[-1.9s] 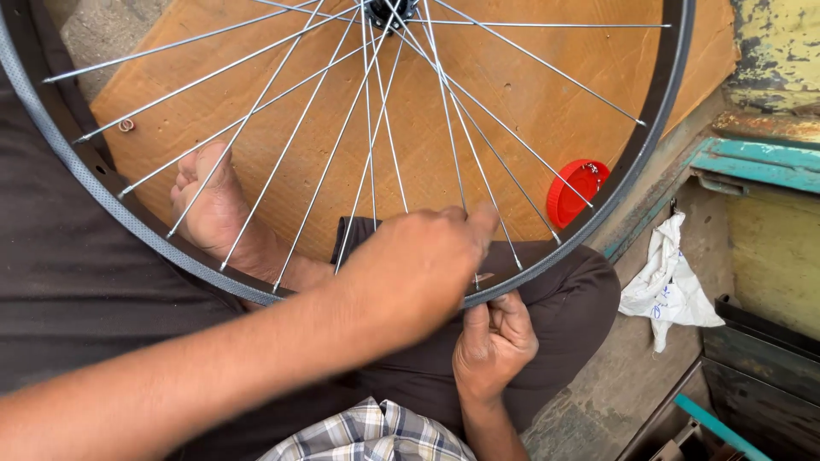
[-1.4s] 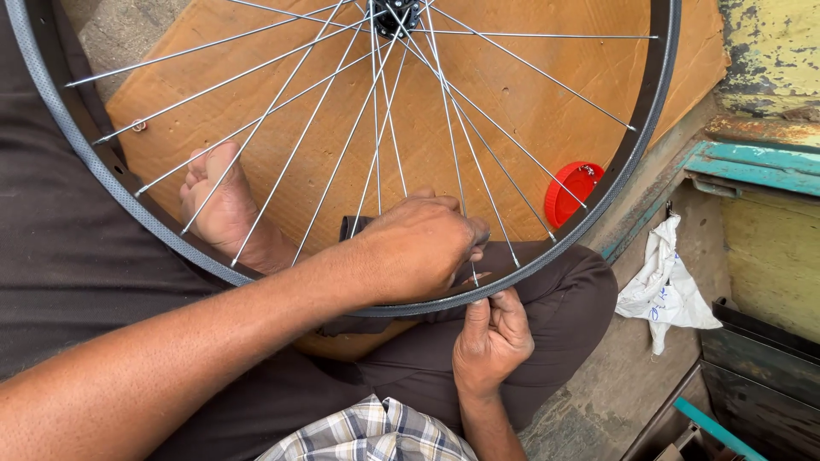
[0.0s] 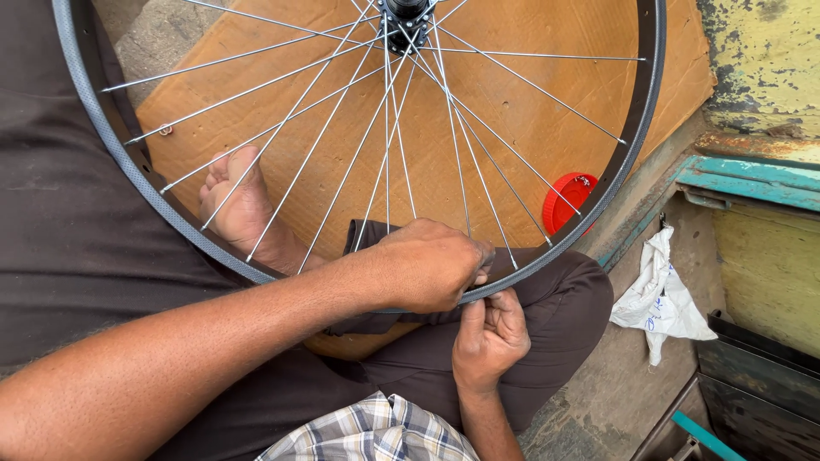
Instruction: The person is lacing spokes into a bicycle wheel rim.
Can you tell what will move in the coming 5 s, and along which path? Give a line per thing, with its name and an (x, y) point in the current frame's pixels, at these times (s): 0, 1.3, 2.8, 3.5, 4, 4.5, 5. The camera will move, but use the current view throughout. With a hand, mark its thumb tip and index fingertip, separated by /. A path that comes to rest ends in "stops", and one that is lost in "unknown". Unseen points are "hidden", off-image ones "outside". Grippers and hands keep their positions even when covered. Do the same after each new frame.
bicycle wheel with black rim: (405, 23) (400, 10) (472, 119) (458, 57) (427, 5) (433, 18) (429, 21)
silver spoke: hidden hidden hidden (593, 18) (435, 180) (431, 191) (425, 183)
silver spoke: hidden hidden hidden hidden outside (563, 33) (456, 194)
left hand: (471, 286)/(467, 270) (493, 268)/(463, 269) (226, 318)/(285, 298) (461, 177)/(448, 138) (441, 129)/(444, 141) (435, 141)/(435, 159) (436, 145)/(438, 161)
right hand: (475, 294)/(478, 283) (478, 289)/(488, 274) (382, 349)/(382, 320) (519, 145)/(524, 121) (473, 9)/(467, 8) (532, 29)/(533, 40) (427, 256)/(449, 223)

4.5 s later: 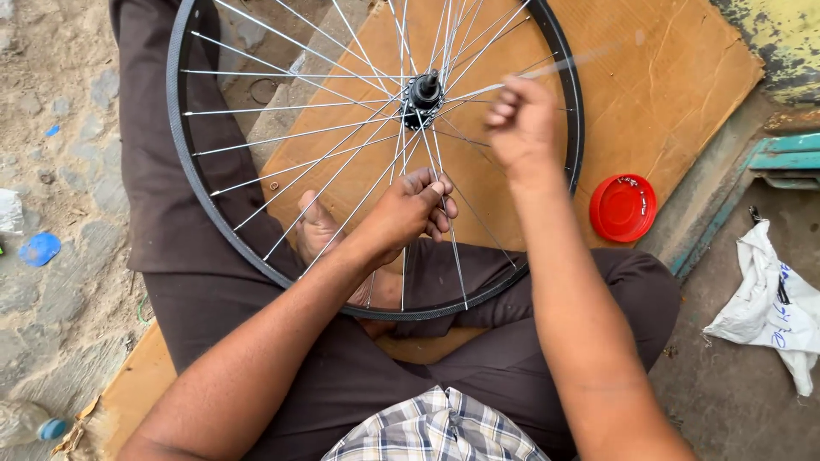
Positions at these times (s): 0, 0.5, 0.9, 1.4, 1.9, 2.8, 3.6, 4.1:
bicycle wheel with black rim: (420, 100) (416, 103) (397, 112) (413, 107) (438, 119) (402, 126) stops
silver spoke: (450, 220) (443, 215) (420, 227) hidden hidden hidden hidden hidden
silver spoke: (538, 72) (459, 218) (463, 207) (440, 218) (460, 217) (449, 186) stops
left hand: (444, 182)/(448, 196) (444, 185)/(450, 196) (426, 239)/(424, 188) (451, 200)/(464, 196) (486, 268)/(486, 274) (495, 266)/(496, 260) (493, 265)/(494, 255) (498, 271)/(490, 249)
right hand: (511, 77)/(516, 84) (448, 270)/(457, 240) (487, 261)/(486, 239) (453, 331)/(456, 306) (644, 212)/(646, 205) (557, 318)/(553, 311) (519, 302)/(523, 292) (517, 298)/(520, 286)

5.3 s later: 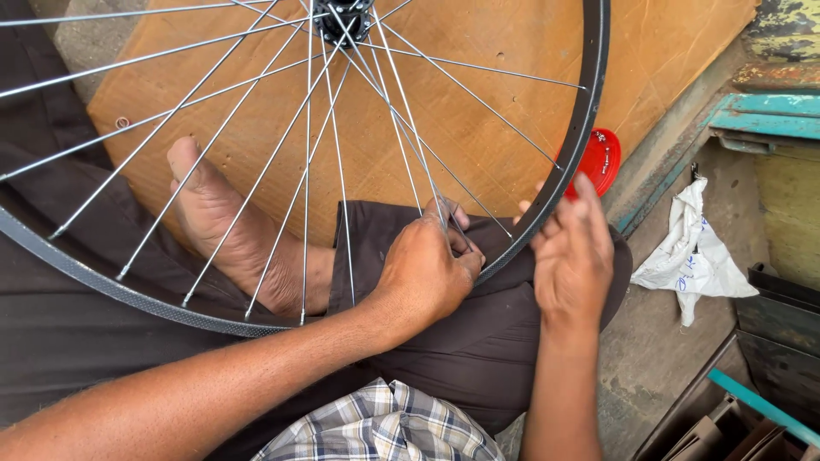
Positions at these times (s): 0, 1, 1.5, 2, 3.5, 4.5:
bicycle wheel with black rim: (341, 15) (357, 2) outside outside (384, 10) (370, 6)
left hand: (474, 256)/(458, 222) (479, 258)/(466, 226) (482, 259)/(470, 226) (480, 257)/(468, 221) (491, 250)/(466, 223) (494, 246)/(455, 219)
right hand: (579, 205)/(579, 175) (580, 130)/(601, 84) (598, 45)/outside outside (616, 186)/(619, 167) (614, 182)/(617, 183)

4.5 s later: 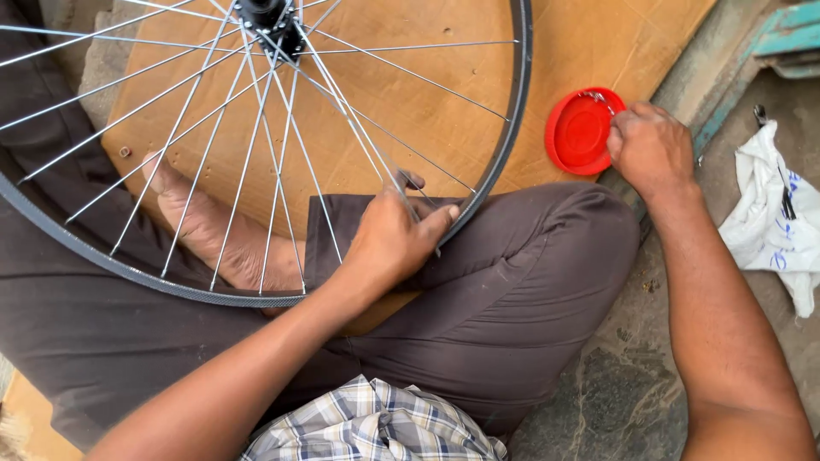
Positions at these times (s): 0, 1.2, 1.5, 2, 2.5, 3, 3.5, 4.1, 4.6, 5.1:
bicycle wheel with black rim: (270, 23) (274, 24) (289, 33) (291, 34) (295, 37) (295, 21) (290, 22) (288, 20) (281, 19) (283, 10)
left hand: (449, 213)/(413, 195) (416, 198)/(407, 194) (414, 193)/(406, 187) (417, 199)/(410, 192) (417, 198)/(414, 192) (409, 217)/(403, 181) (428, 212)/(418, 200) (419, 211)/(417, 202) (434, 194)/(419, 210) (435, 196)/(422, 205)
right hand: (616, 130)/(620, 131) (515, 245)/(502, 251) (454, 258)/(459, 248) (451, 255)/(458, 255) (449, 257)/(458, 248) (448, 236)/(453, 217) (444, 229)/(448, 217) (478, 200)/(483, 191) (504, 146)/(523, 110) (535, 51)/outside

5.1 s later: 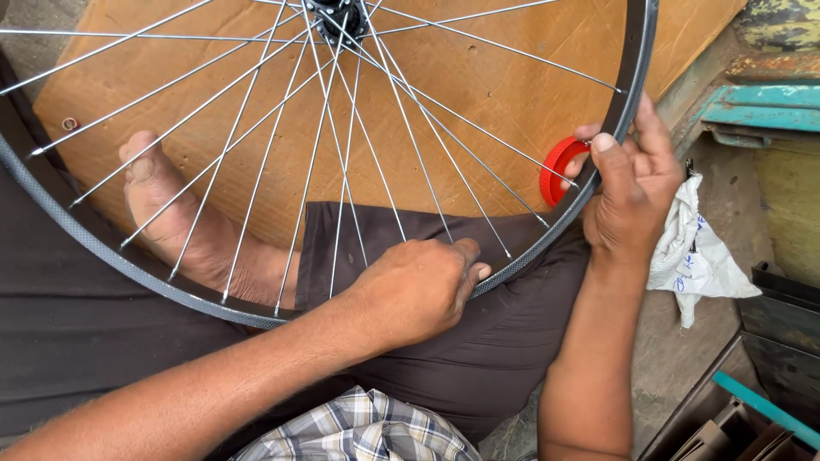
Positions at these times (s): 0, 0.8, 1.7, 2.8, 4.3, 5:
bicycle wheel with black rim: (340, 18) (346, 12) outside (325, 36) (369, 120) (296, 103)
left hand: (487, 273)/(462, 272) (495, 273)/(467, 281) (466, 283)/(467, 269) (460, 283)/(455, 268) (392, 353)/(373, 339) (348, 368)/(341, 346)
right hand: (607, 143)/(641, 91) (633, 67)/(653, 4) outside (470, 302)/(477, 271) (485, 334)/(493, 303) (377, 373)/(380, 374)

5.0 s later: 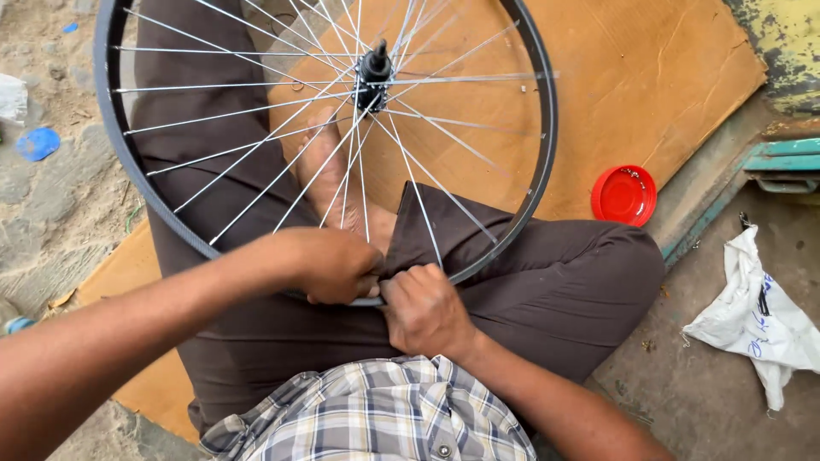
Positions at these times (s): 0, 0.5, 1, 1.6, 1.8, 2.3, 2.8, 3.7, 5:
bicycle wheel with black rim: (373, 82) (376, 72) (380, 59) (389, 65) (384, 67) (384, 71) (375, 67) (388, 56) (379, 76)
silver spoke: (474, 79) (470, 71) (416, 180) (407, 188) (405, 187) (402, 189) (399, 192) (415, 171) hidden
silver spoke: hidden hidden hidden (484, 27) (460, 21) (432, 13) (435, 13) hidden hidden
left hand: (373, 290)/(372, 278) (375, 281)/(362, 284) (405, 124)/(407, 125) (406, 132)/(408, 134) (405, 133)/(407, 136) (401, 137)/(403, 139) (395, 138)/(399, 139) (452, 199)/(455, 201) (484, 229)/(484, 231)
right hand: (395, 303)/(397, 299) (469, 87)/(474, 66) (431, 142)/(431, 157) (435, 68)/(434, 74) (426, 68)/(421, 77) (428, 43)/(429, 68) (423, 31)/(409, 33) (530, 240)/(527, 244) (667, 212)/(672, 212)

